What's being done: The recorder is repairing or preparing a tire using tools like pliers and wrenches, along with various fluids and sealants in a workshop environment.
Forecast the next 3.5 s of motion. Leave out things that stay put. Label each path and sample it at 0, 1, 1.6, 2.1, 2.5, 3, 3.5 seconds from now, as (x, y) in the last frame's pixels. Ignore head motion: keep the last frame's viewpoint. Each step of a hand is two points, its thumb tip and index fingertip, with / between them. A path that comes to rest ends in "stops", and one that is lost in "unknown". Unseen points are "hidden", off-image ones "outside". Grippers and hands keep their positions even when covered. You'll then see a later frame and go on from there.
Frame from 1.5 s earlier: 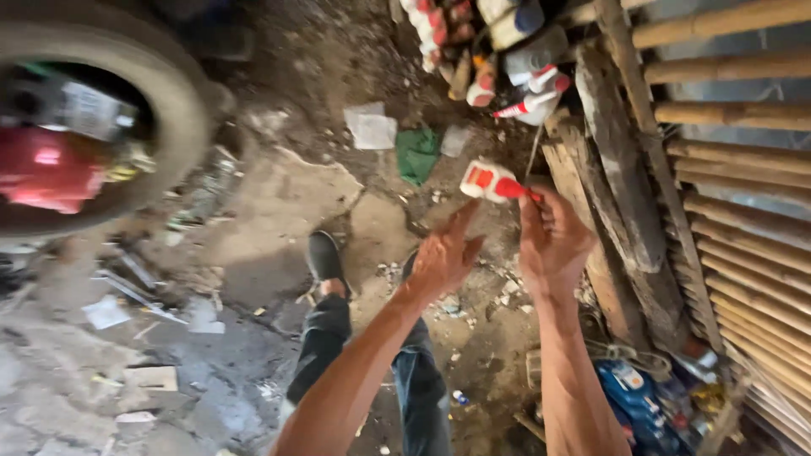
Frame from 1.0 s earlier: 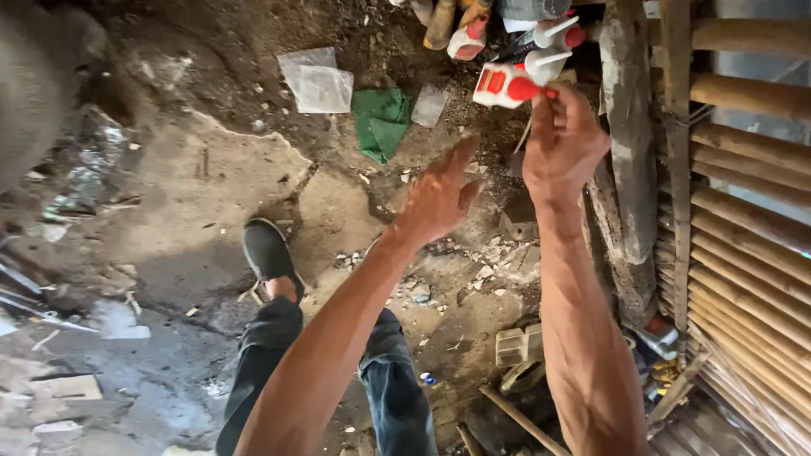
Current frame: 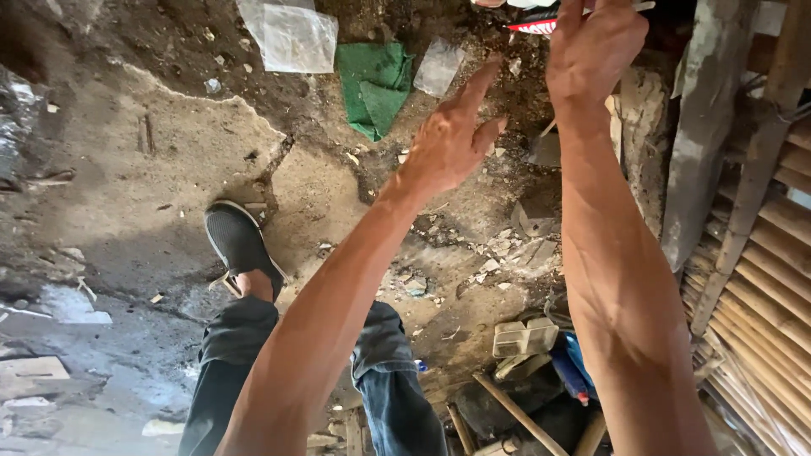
small white bottle with red nozzle: (528, 0) outside stops
left hand: (501, 112)/(494, 54) (442, 139)/(427, 85) (126, 113)/(139, 91) outside outside outside outside
right hand: outside/(580, 13) (582, 19)/outside (262, 11)/outside outside outside outside outside

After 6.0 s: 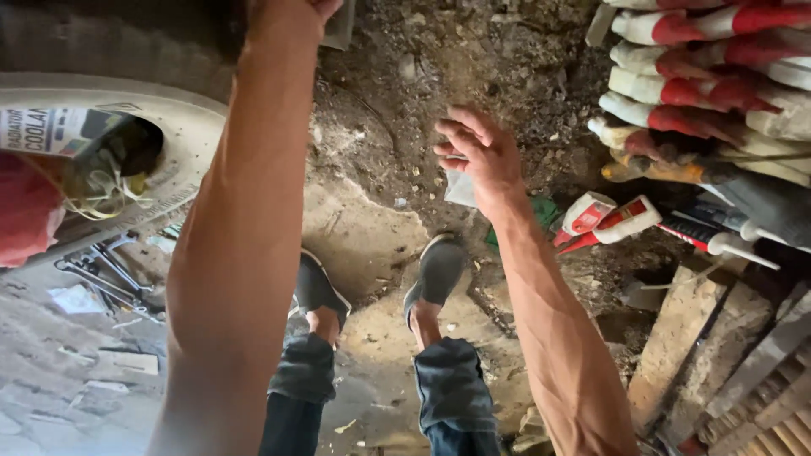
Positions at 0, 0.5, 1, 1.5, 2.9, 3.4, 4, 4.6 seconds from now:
small white bottle with red nozzle: (623, 220) (623, 220) (623, 220) (623, 220) (632, 224) (670, 217) (677, 189) (677, 189)
small stained white bottle with red nozzle: (584, 215) (584, 215) (584, 215) hidden (588, 212) (617, 222) (624, 193) (624, 193)
grimy blue oil bottle: hidden (423, 81) (486, 17) hidden hidden hidden hidden hidden
left hand: outside (432, 137)/(385, 119) (483, 12)/outside unknown
right hand: (456, 127)/(453, 105) (484, 85)/(476, 67) (537, 32)/outside (540, 10)/(531, 11) (616, 240)/(620, 239) (703, 235)/(679, 234) (684, 240)/(677, 235) (646, 229)/(639, 225)

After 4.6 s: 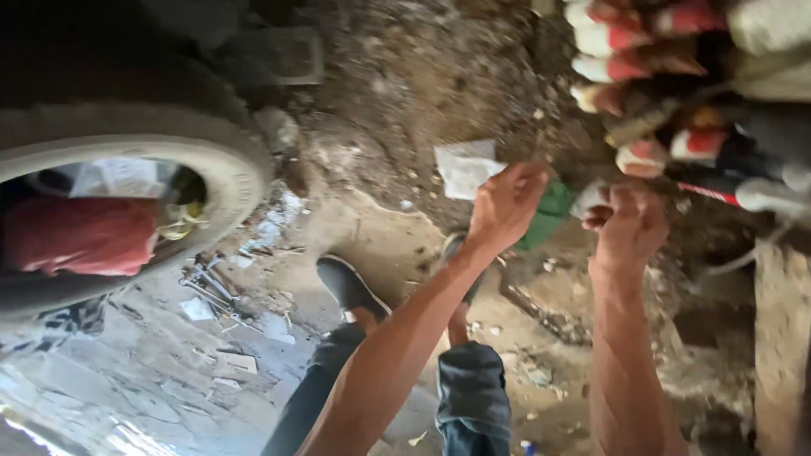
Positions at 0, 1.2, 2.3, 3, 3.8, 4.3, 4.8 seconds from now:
blue oil bottle with red cap: hidden hidden outside (381, 85) (449, 27) (447, 39) (456, 26)
left hand: (543, 179)/(543, 170) (131, 68)/(100, 40) (194, 95)/(162, 63) (334, 174)/(311, 139) (410, 66)/(380, 38) (403, 39)/(420, 49) (338, 56)/(370, 48)
right hand: (618, 188)/(614, 185) outside outside (365, 119)/(374, 96) (458, 44)/(453, 55) (438, 77)/(460, 71) (424, 32)/(443, 42)

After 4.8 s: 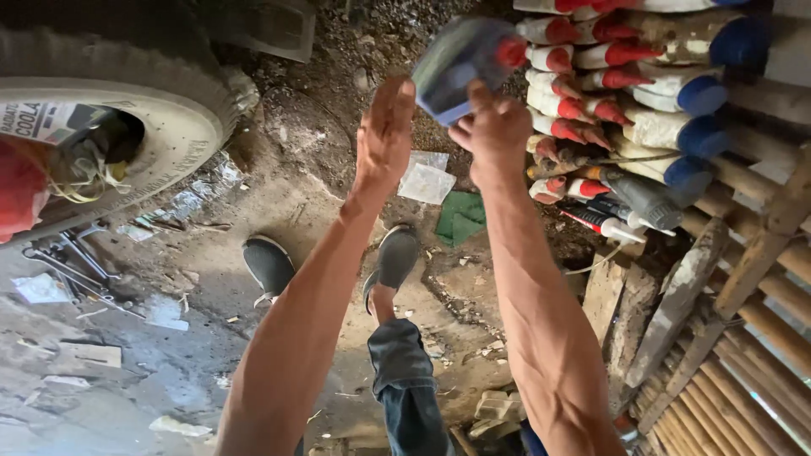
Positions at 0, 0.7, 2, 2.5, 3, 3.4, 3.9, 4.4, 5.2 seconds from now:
blue oil bottle with red cap: (464, 68) (463, 18) (430, 36) stops
gray radiator coolant jug with green cap: (38, 122) (38, 122) (10, 111) (72, 106) (63, 123) (61, 135) (99, 136) (62, 144) (71, 150)
left hand: (399, 82)/(407, 73) (398, 100)/(412, 79) outside unknown
right hand: (474, 85)/(476, 93) outside/(484, 6) (165, 192)/(178, 165) (32, 115)/(48, 70) (71, 144)/(37, 92) (109, 217)/(84, 148) (96, 211)/(124, 177) (74, 200)/(72, 142) (67, 185)/(68, 145)

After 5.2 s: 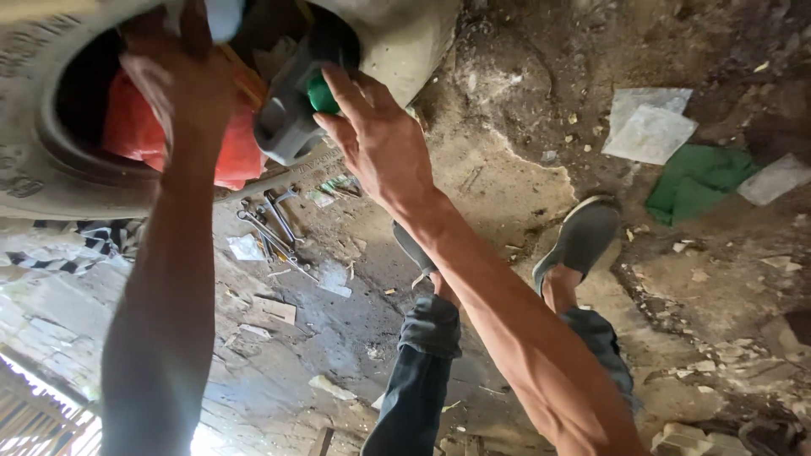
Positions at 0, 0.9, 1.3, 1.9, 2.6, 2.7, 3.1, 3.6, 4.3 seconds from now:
gray radiator coolant jug with green cap: (302, 99) (283, 75) stops
white coolant jug with beige cap: (218, 15) (178, 154) (287, 183) (591, 96) (776, 2) outside outside outside outside
left hand: (204, 29)/(201, 3) (167, 253)/(128, 242) (289, 311)/(250, 299) (620, 211)/(619, 180) (771, 98)/outside (780, 70)/outside outside outside (690, 87)/(686, 26)
right hand: (318, 113)/(325, 65) (327, 123)/(333, 56) (373, 175)/(393, 107) (630, 178)/(625, 169) outside outside outside outside outside

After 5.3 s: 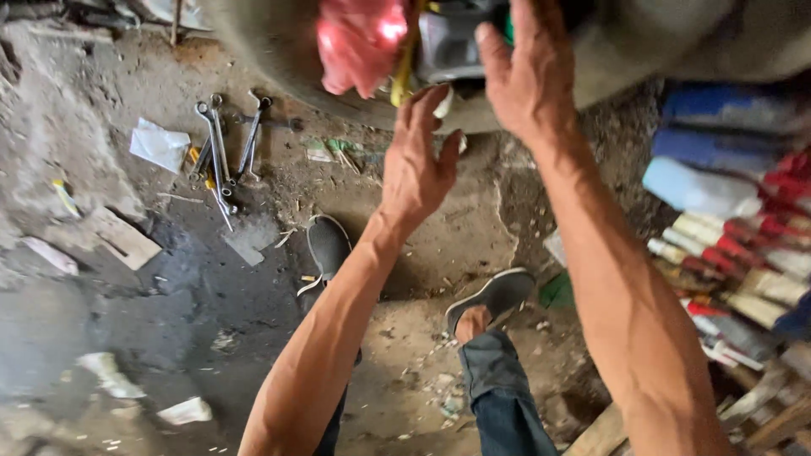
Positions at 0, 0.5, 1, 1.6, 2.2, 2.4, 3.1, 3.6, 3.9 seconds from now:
white coolant jug with white cap: hidden hidden hidden outside (524, 49) (564, 117) (716, 270) (709, 287) (723, 272)
left hand: (455, 131)/(442, 81) (431, 114)/(417, 51) (418, 112)/(402, 50) (450, 131)/(443, 60) (474, 144)/(473, 87) (493, 191)/(506, 151) (623, 277)/(632, 234) (649, 303)/(660, 278) (692, 298)/(687, 263)

